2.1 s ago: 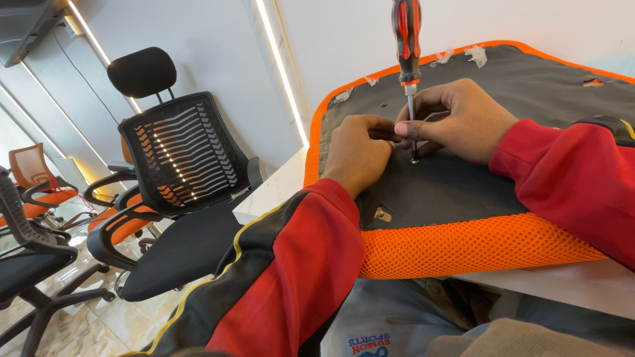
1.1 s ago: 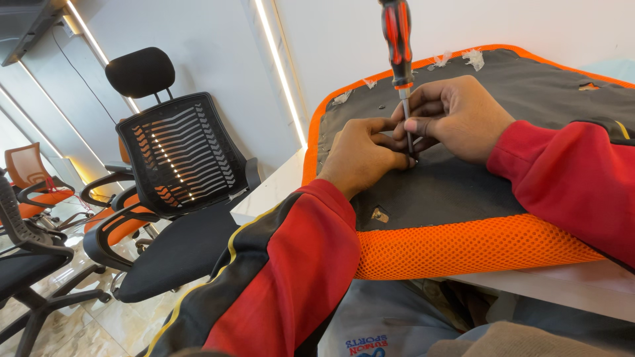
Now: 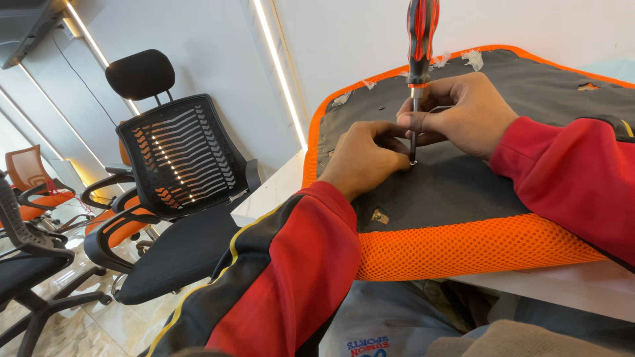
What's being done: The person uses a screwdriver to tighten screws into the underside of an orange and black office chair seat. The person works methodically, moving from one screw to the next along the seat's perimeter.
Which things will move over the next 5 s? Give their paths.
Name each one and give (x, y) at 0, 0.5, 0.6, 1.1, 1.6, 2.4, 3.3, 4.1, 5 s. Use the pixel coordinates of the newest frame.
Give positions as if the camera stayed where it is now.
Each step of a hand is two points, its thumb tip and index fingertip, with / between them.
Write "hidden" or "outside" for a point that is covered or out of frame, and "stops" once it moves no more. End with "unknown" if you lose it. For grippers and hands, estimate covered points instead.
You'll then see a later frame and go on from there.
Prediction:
red and black screwdriver: (419, 73) (406, 75) (413, 75) (410, 75) (415, 74) (410, 74) (411, 70) (431, 68) (368, 87)
left hand: (410, 162)/(409, 139) (409, 159)/(413, 141) (411, 163)/(409, 144) (413, 162)/(412, 144) (388, 147)/(396, 134) (391, 150)/(398, 140) (412, 163)/(406, 128) (419, 164)/(408, 144) (392, 150)/(401, 138)
right hand: (406, 116)/(404, 113) (405, 119)/(402, 116) (408, 118)/(406, 113) (406, 119)/(404, 112) (414, 113)/(402, 103) (413, 114)/(399, 103) (415, 111)/(398, 103) (414, 116)/(406, 96) (400, 123)/(391, 119)

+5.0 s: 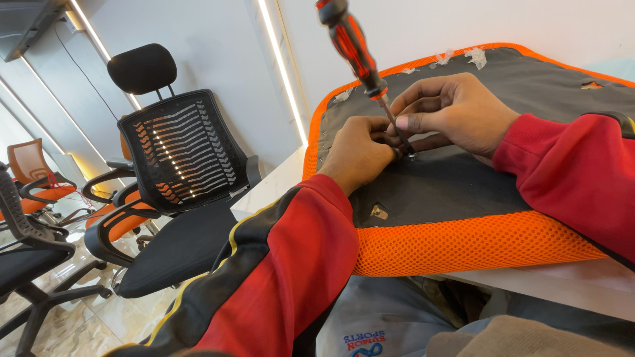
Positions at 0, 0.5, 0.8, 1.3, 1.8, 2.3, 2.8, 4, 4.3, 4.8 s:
red and black screwdriver: (372, 83) (399, 70) (413, 68) (409, 67) (403, 68) (413, 66) (398, 68) (403, 66) (385, 68) (396, 70)
silver screw: (410, 155) (412, 156) (413, 156) (413, 156) (413, 156) (412, 155) (413, 156) (414, 155) (399, 154) (390, 161)
orange and black chair seat: (475, 162) (475, 162) (475, 162) (475, 162) (475, 162) (475, 162) (475, 162) (478, 163) (466, 164) (456, 167)
left hand: (395, 147)/(404, 136) (408, 159)/(409, 142) (410, 161)/(410, 142) (406, 159)/(412, 136) (404, 160)/(409, 136) (406, 159)/(410, 135) (408, 160)/(412, 140) (420, 165)/(413, 153) (403, 161)/(405, 150) (379, 165)/(386, 136)
right hand: (404, 120)/(394, 116) (407, 117)/(397, 113) (408, 120)/(404, 104) (407, 120)/(402, 109) (409, 118)/(400, 111) (412, 113)/(402, 103) (408, 118)/(399, 106) (401, 122)/(400, 120) (384, 124)/(384, 121) (393, 125)/(375, 119)

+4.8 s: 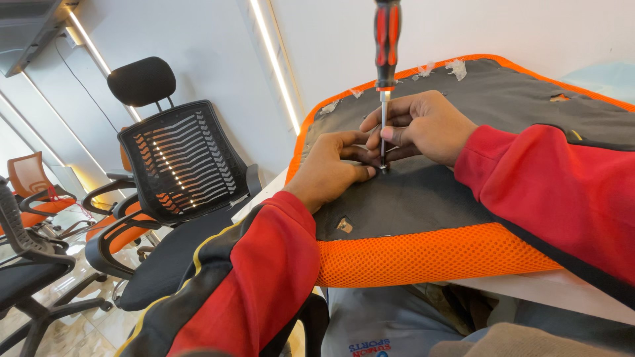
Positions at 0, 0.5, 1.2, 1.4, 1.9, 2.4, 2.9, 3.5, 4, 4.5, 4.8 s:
red and black screwdriver: (386, 79) (380, 81) (374, 80) (374, 79) (383, 80) (383, 79) (376, 78) (388, 74) (395, 72) stops
left hand: (372, 172)/(379, 144) (382, 174)/(382, 151) (385, 173)/(383, 149) (388, 174)/(381, 153) (387, 177)/(379, 154) (380, 173)/(381, 140) (388, 174)/(380, 155) (382, 173)/(382, 141) (381, 171)/(386, 139) (387, 173)/(392, 138) (386, 177)/(380, 144)
right hand: (384, 132)/(367, 127) (378, 128)/(372, 119) (377, 125)/(371, 115) (380, 120)/(370, 117) (373, 128)/(369, 120) (378, 125)/(369, 111) (377, 126)/(371, 113) (387, 117)/(376, 111) (388, 115)/(382, 110) stops

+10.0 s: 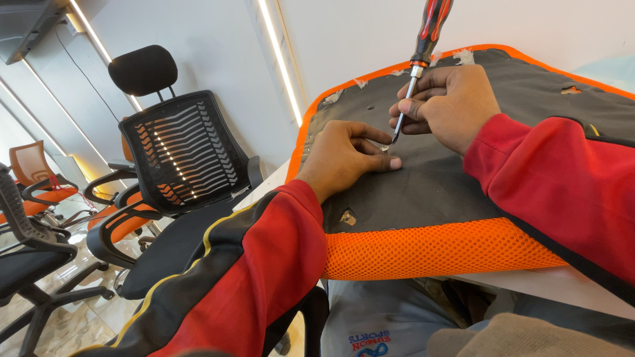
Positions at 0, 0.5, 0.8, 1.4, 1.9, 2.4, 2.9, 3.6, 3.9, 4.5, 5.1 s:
red and black screwdriver: (422, 56) (423, 56) (421, 57) (421, 58) (421, 60) (397, 78) (387, 82) (389, 82) (461, 51) outside outside
silver screw: (385, 150) (388, 150) (388, 150) (388, 151) (378, 144) (357, 131) (358, 133) (367, 138) (378, 141) (444, 130) (474, 123)
left hand: (396, 167)/(387, 143) (394, 163)/(395, 155) (398, 168)/(378, 161) (385, 162)/(388, 117) (390, 157)/(386, 114) (370, 137)/(369, 120) (371, 138)/(369, 122) (377, 144)/(376, 127) (387, 155)/(391, 131) (444, 147)/(449, 128) (475, 136)/(478, 126)
right hand: (408, 101)/(401, 96) (408, 100)/(404, 96) (408, 100)/(402, 96) (408, 100)/(403, 96) (407, 103)/(404, 98) (395, 121)/(388, 117) (383, 133)/(384, 127) (385, 133)/(385, 127) (447, 100)/(444, 95) (609, 42)/(604, 45) (624, 43)/(622, 42)

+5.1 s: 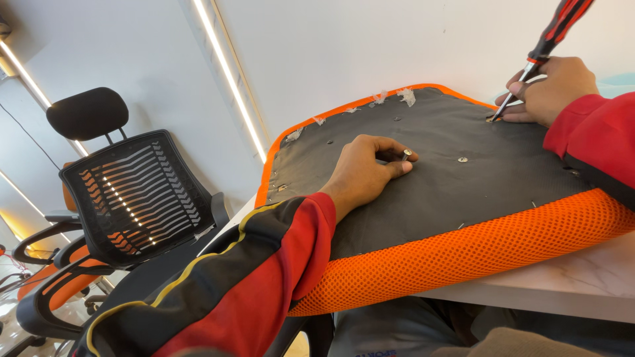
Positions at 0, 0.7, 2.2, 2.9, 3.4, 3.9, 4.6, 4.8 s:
red and black screwdriver: (540, 53) (522, 54) (436, 76) (457, 52) (453, 46) (443, 51) (412, 55) (402, 59)
silver screw: (407, 155) (405, 157) (404, 124) (413, 142) stops
left hand: (409, 166)/(411, 157) (405, 166)/(409, 160) (410, 130)/(406, 128) (415, 150)/(413, 145) (413, 154)/(419, 148) (412, 153)/(418, 146) (415, 155)/(409, 118) (419, 157)/(408, 123)
right hand: (516, 83)/(515, 82) (504, 87)/(498, 92) (424, 114)/(421, 119) (435, 91)/(433, 93) (428, 86)/(425, 91) (424, 91)/(420, 94) (413, 99)/(405, 101) (404, 103)/(405, 99)

